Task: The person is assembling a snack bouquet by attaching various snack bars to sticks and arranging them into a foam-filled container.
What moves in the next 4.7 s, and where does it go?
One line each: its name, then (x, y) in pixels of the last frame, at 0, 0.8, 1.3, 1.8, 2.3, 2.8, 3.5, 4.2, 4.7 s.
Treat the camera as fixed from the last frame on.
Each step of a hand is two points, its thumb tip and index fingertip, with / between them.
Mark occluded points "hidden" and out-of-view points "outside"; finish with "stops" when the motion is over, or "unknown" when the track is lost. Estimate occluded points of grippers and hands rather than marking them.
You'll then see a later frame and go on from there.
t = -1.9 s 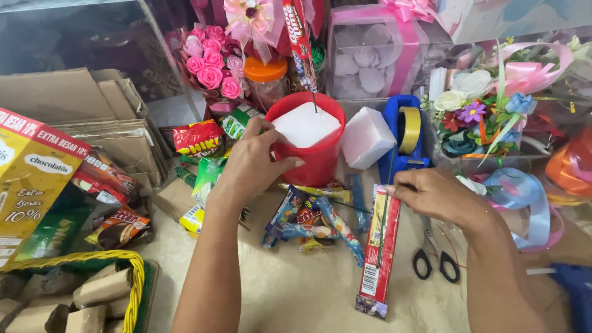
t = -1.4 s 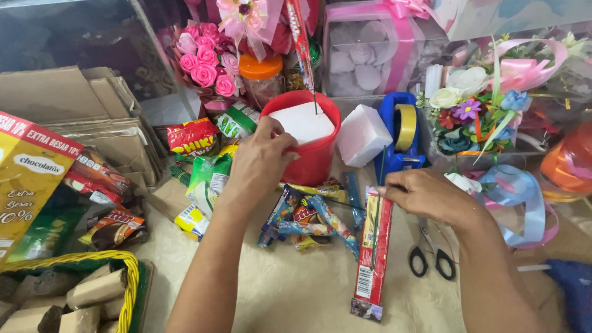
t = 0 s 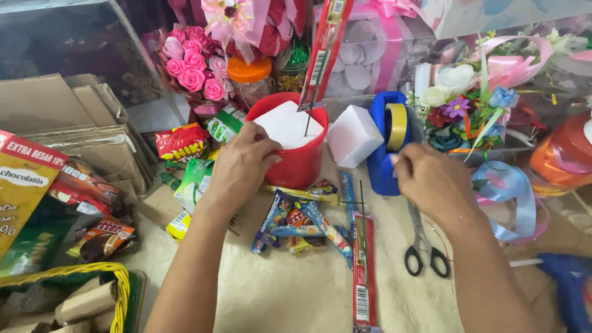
red plastic pot with white foam: (290, 142) (274, 137) stops
small piece of clear tape: hidden hidden hidden (402, 165) hidden hidden (389, 150) (367, 148) (358, 150)
left hand: (278, 157)/(279, 149) (385, 196)/(388, 180) (383, 197)/(390, 176) (378, 186)/(384, 173) (376, 177)/(395, 157) (375, 174)/(395, 158) (384, 161)/(382, 144) (353, 147)/(357, 140) (337, 164)/(344, 160)
right hand: (397, 160)/(401, 163) (403, 148)/(409, 158) (408, 145)/(410, 153) (404, 163)/(403, 173) (399, 170)/(397, 176) (403, 170)/(398, 179) (411, 144)/(392, 148) (396, 138)/(357, 147) (379, 144)/(362, 137)

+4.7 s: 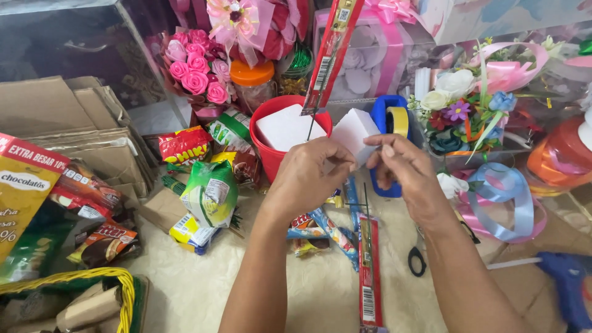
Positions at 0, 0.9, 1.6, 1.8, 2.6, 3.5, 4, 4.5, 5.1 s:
red Good Time snack pack on a stick: (331, 56) (331, 56) (331, 56) (328, 41) (328, 44) (324, 47) stops
small piece of clear tape: (364, 154) (340, 124) (322, 111) (321, 111) (316, 113) hidden hidden hidden hidden
left hand: (345, 167)/(351, 163) (288, 115)/(286, 89) (304, 90)/(307, 78) (303, 95)/(307, 79) (317, 120)/(309, 77) (314, 117)/(307, 84) (314, 116)/(306, 85) (316, 115)/(317, 97) (313, 108)/(314, 101)
right hand: (385, 147)/(368, 140) (346, 125)/(346, 125) (327, 112)/(327, 112) (326, 111)/(326, 111) (326, 111)/(326, 111) (325, 110)/(324, 111) (323, 110)/(328, 106) (318, 107)/(317, 111) (317, 108)/(311, 110)

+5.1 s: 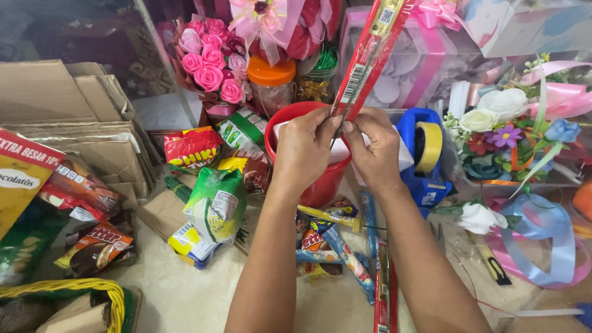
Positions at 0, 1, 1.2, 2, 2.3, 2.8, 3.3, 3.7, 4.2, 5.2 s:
red plastic pot with white foam: (327, 171) (327, 171) (327, 171) (327, 171) (327, 171) (311, 161) (309, 164) (309, 159) (315, 159) (315, 160)
red Good Time snack pack on a stick: (370, 56) (373, 56) (372, 55) (378, 52) (373, 53) (377, 56) (370, 53) (333, 46) (319, 44) (290, 45)
left hand: (341, 120)/(342, 112) (342, 121)/(344, 112) (341, 120)/(342, 112) (342, 120)/(343, 118) (341, 119)/(341, 119) (299, 98)/(308, 84) (292, 118)/(294, 108) (286, 128)/(280, 119) (301, 151)/(289, 155) (326, 167)/(320, 157)
right hand: (345, 121)/(337, 122) (346, 120)/(335, 118) (372, 101)/(351, 98) (387, 44)/(364, 41) (391, 42)/(360, 33) (332, 179)/(325, 161) (348, 155)/(348, 160) (349, 131)/(341, 128) (345, 119)/(332, 106) (333, 85)/(317, 84)

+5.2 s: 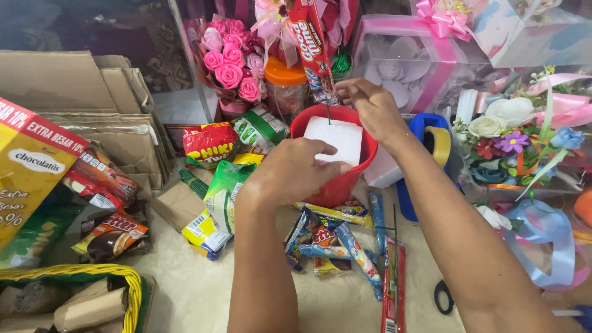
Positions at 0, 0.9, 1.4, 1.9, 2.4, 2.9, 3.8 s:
red Good Time snack pack on a stick: (312, 46) (294, 41) stops
red Good Time snack pack on a stick: (394, 291) (394, 291) (394, 291) (394, 291) (388, 319) (406, 312) (503, 95)
left hand: (344, 162)/(336, 154) (294, 134)/(288, 121) (296, 128)/(288, 117) (334, 161)/(335, 133) (350, 211)/(353, 189) (316, 185)/(320, 160) (377, 227)/(377, 233)
right hand: (349, 87)/(332, 85) (366, 136)/(359, 122) (393, 160)/(384, 137) (421, 272)/(379, 242) (411, 271)/(380, 248) (431, 270)/(418, 246) (420, 176)/(400, 169)

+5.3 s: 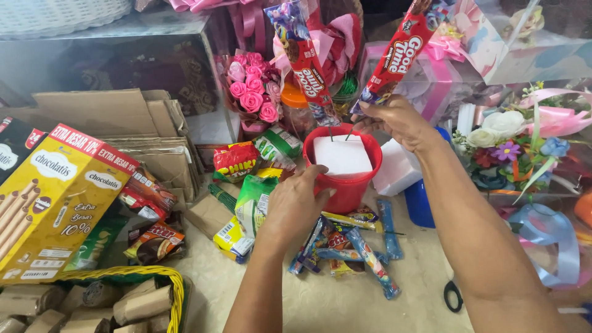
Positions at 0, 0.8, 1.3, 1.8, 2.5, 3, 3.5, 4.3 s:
red Good Time snack pack on a stick: (400, 56) (386, 55) (387, 53) (387, 55) (389, 61) (390, 63) (390, 67) (385, 71)
right hand: (359, 105)/(357, 108) (355, 106)/(352, 110) (361, 104)/(356, 102) (363, 106)/(359, 103) (359, 112)/(354, 114) (357, 115)/(353, 117) (356, 121)/(354, 113) (348, 127)/(351, 125)

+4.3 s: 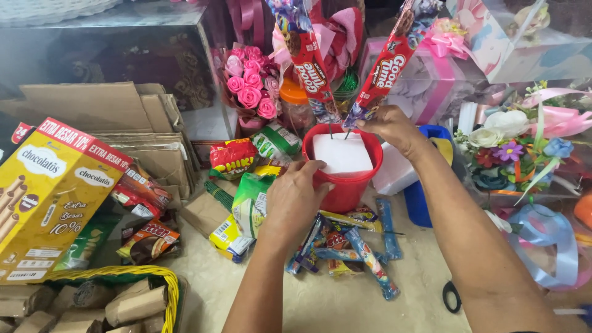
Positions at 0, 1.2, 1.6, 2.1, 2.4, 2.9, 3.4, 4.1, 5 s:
red plastic pot with white foam: (342, 166) (341, 167) (346, 165) (344, 164) (343, 165) (343, 165) (342, 164) (343, 165) (354, 166)
red Good Time snack pack on a stick: (389, 67) (401, 71) (400, 70) (397, 66) (396, 65) (397, 64) (397, 61) (399, 62) (410, 67)
left hand: (321, 186)/(324, 165) (320, 188)/(322, 165) (362, 177)/(338, 159) (390, 160)/(353, 134) (392, 161)/(350, 139) (387, 158)/(350, 138) (384, 153)/(351, 140) (389, 159)/(350, 136) (353, 145)/(341, 142)
right hand: (349, 123)/(352, 122) (363, 113)/(359, 102) (363, 115)/(362, 111) (363, 113)/(361, 106) (364, 110)/(362, 104) (365, 110)/(364, 102) (365, 106)/(364, 100) (362, 107)/(360, 102) (358, 123)/(358, 113)

